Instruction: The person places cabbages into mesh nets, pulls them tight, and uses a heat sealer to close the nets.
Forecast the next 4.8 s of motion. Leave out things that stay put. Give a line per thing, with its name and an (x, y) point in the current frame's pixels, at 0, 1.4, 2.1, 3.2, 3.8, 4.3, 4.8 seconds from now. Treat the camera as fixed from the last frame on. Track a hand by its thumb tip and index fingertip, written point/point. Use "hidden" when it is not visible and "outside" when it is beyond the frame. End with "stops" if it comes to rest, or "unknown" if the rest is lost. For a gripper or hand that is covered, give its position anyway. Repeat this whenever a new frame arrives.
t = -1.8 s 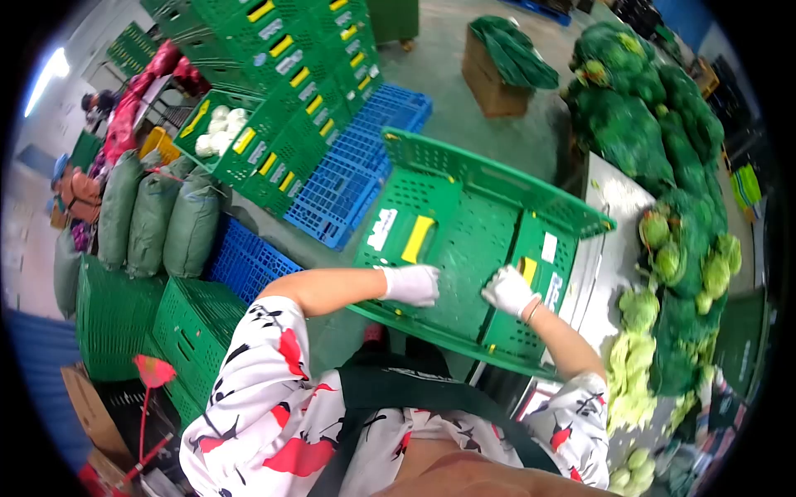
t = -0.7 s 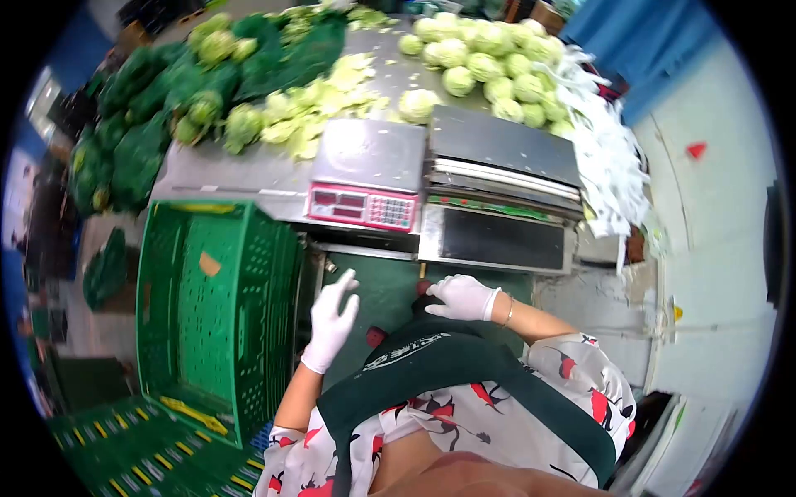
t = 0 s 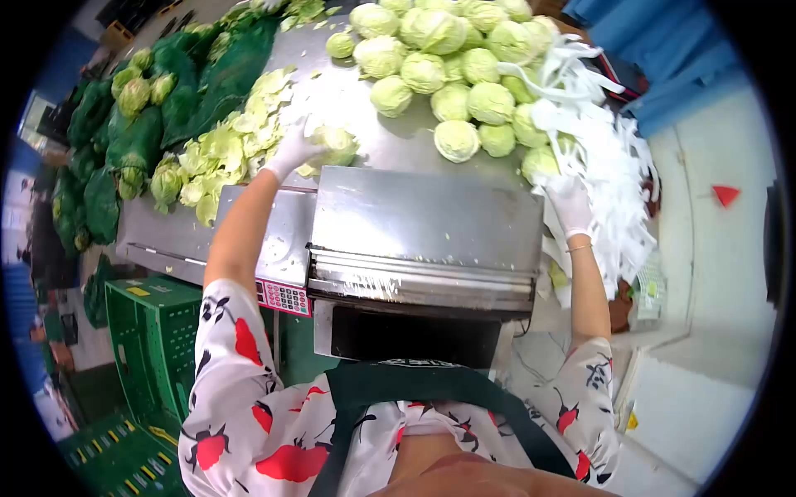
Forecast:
pale green cabbage: (333, 145) (257, 220) (252, 223) (252, 223) (252, 223) (252, 223) (277, 262)
white mesh net: hidden (473, 167) (356, 286) (383, 308) (304, 316) (272, 226) (287, 237)
left hand: (323, 146)/(307, 112) (240, 224)/(213, 208) (329, 295)/(351, 295) (289, 255)/(303, 221) (232, 297)/(247, 298) (222, 252)/(231, 244) (235, 241)/(258, 228)
right hand: (562, 186)/(574, 175) (534, 145)/(527, 125) (383, 181)/(389, 167) (304, 229)/(297, 221) (286, 295)/(278, 297) (269, 198)/(282, 189) (269, 191)/(265, 202)

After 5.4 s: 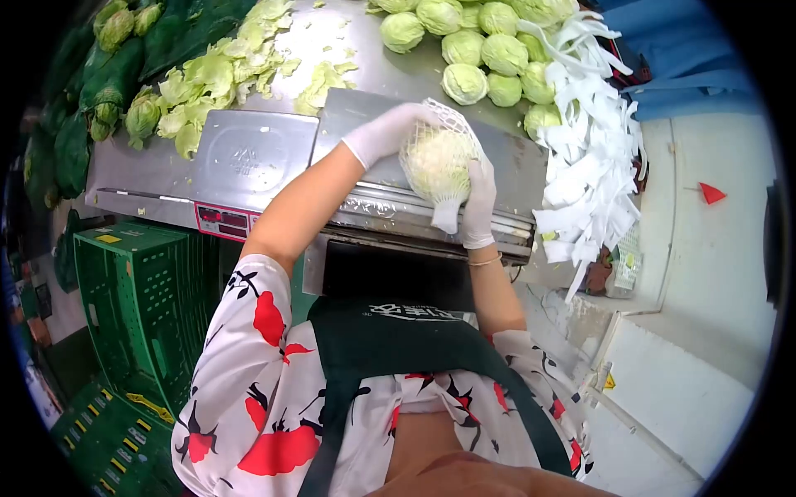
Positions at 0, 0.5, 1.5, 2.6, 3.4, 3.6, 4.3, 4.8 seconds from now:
pale green cabbage: (440, 164) (441, 164) (411, 290) (396, 319) (114, 315) (113, 325) (122, 292) (122, 292)
pale green cabbage: hidden hidden (387, 65) (387, 65) (387, 65) (387, 65) (389, 64) (419, 84)
white mesh net: (442, 159) (440, 164) (413, 284) (398, 314) (114, 315) (113, 325) (122, 292) (122, 292)
white mesh net: hidden hidden hidden hidden hidden hidden (571, 251) (544, 264)
left hand: (433, 113)/(447, 118) (341, 211)/(327, 176) (395, 290)/(398, 280) (389, 296)/(392, 291) (94, 334)/(96, 311) (86, 324)/(87, 323) (393, 39)/(385, 61) (415, 110)/(413, 36)
right hand: (467, 160)/(470, 146) (490, 233)/(513, 227) (440, 282)/(427, 281) (416, 301)/(399, 299) (564, 221)/(560, 204) (599, 203)/(605, 188) (612, 185)/(605, 173) (533, 167)/(524, 158)

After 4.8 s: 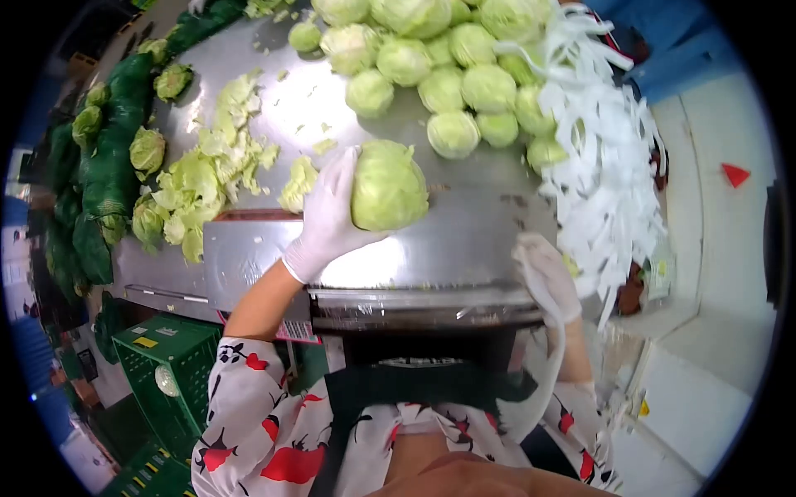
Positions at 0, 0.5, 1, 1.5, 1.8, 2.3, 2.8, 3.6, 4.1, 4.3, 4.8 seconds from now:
pale green cabbage: (387, 186) (408, 261) (408, 262) (408, 262) (408, 262) (408, 262) (399, 318) (440, 263) (440, 263) (440, 263) (437, 351)
white mesh net: (549, 354) (506, 410) (513, 419) (416, 400) (445, 380) (414, 253) (408, 310) (441, 259) (441, 259) (441, 259) (439, 350)
left hand: (388, 221)/(356, 144) (409, 308)/(392, 268) (427, 369)/(426, 333) (410, 383)/(427, 369) (379, 382)/(416, 377) (353, 232)/(359, 226) (366, 281)/(398, 273) (316, 282)/(301, 254) (342, 356)/(349, 342) (358, 383)/(323, 305) (411, 371)/(414, 337)
right hand: (532, 256)/(521, 244) (469, 328)/(472, 320) (471, 349)/(476, 329) (463, 394)/(444, 384) (508, 360)/(482, 363) (478, 233)/(459, 240) (442, 274)/(428, 270) (487, 277)/(509, 249) (510, 348)/(507, 339) (540, 361)/(554, 317) (466, 349)/(451, 327)

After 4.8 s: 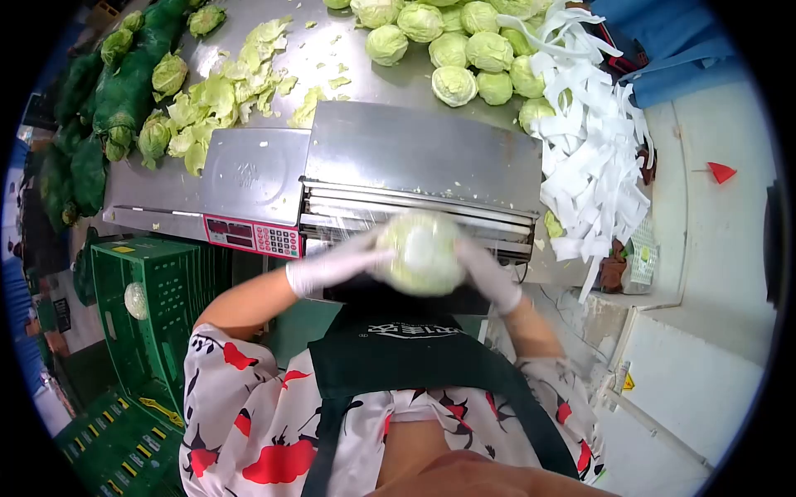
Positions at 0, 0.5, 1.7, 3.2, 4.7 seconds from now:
pale green cabbage: (422, 252) (397, 292) (387, 322) hidden (162, 383)
large pale green cabbage: hidden hidden hidden outside (468, 147)
white mesh net: (424, 252) (400, 292) (387, 322) hidden (162, 383)
white mesh net: hidden hidden hidden (641, 123) (584, 307)
left hand: (396, 250)/(401, 231) (343, 307)/(362, 288) (414, 266)/(445, 284) outside (433, 174)/(428, 119)
right hand: (453, 241)/(438, 230) (442, 328)/(441, 321) (505, 277)/(505, 276) (670, 161)/(686, 161) (563, 204)/(556, 189)

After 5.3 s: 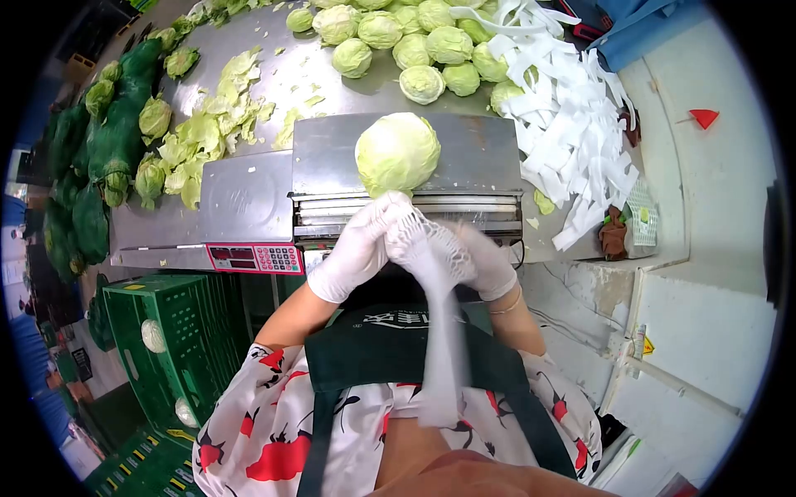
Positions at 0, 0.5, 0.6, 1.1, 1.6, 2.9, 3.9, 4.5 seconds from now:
large pale green cabbage: (397, 154) (397, 154) (397, 154) (397, 135) (367, 140) (386, 153) (400, 290) (404, 315)
white mesh net: (435, 292) (412, 232) (422, 206) (399, 134) (369, 149) (386, 153) (400, 290) (404, 315)
left hand: (396, 209)/(410, 207) (364, 216)/(387, 207) (366, 200)/(378, 189) (363, 109)/(383, 111) (326, 144)/(357, 129) (276, 240)/(283, 224) (355, 313)/(368, 293) (383, 326)/(385, 323)
right hand: (439, 253)/(424, 234) (461, 216)/(468, 218) (459, 189)/(470, 193) (446, 118)/(437, 122) (430, 137)/(424, 141) (499, 267)/(483, 251) (444, 308)/(439, 298) (419, 324)/(421, 321)

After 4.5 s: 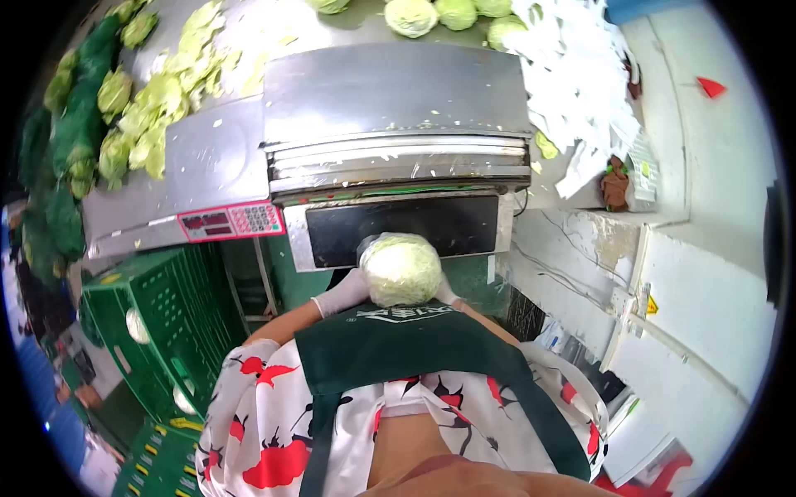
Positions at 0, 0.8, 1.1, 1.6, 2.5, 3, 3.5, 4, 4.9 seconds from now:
large pale green cabbage: (400, 270) (332, 243) (130, 334) hidden hidden hidden (169, 375) stops
pale green cabbage: outside outside outside outside outside (364, 35) (397, 90) (421, 95) (421, 95)
white mesh net: (400, 270) (332, 243) (130, 334) hidden hidden hidden (169, 375) stops
white mesh net: hidden hidden hidden (563, 51) (563, 124) (491, 164) (448, 263) (465, 276) (423, 171)
left hand: (378, 284)/(380, 280) (273, 220)/(309, 204) (118, 362)/(115, 340) (127, 164)/(121, 158) outside outside/(363, 2) (406, 97)/(388, 32) (430, 187)/(437, 151) (369, 154)/(378, 142)
right hand: (416, 278)/(418, 274) (537, 112)/(548, 121) (561, 96)/(564, 100) (636, 64)/(639, 62) (549, 54)/(542, 53) (447, 81)/(448, 72) (476, 126)/(482, 119) (444, 162)/(447, 156) (481, 145)/(487, 143)

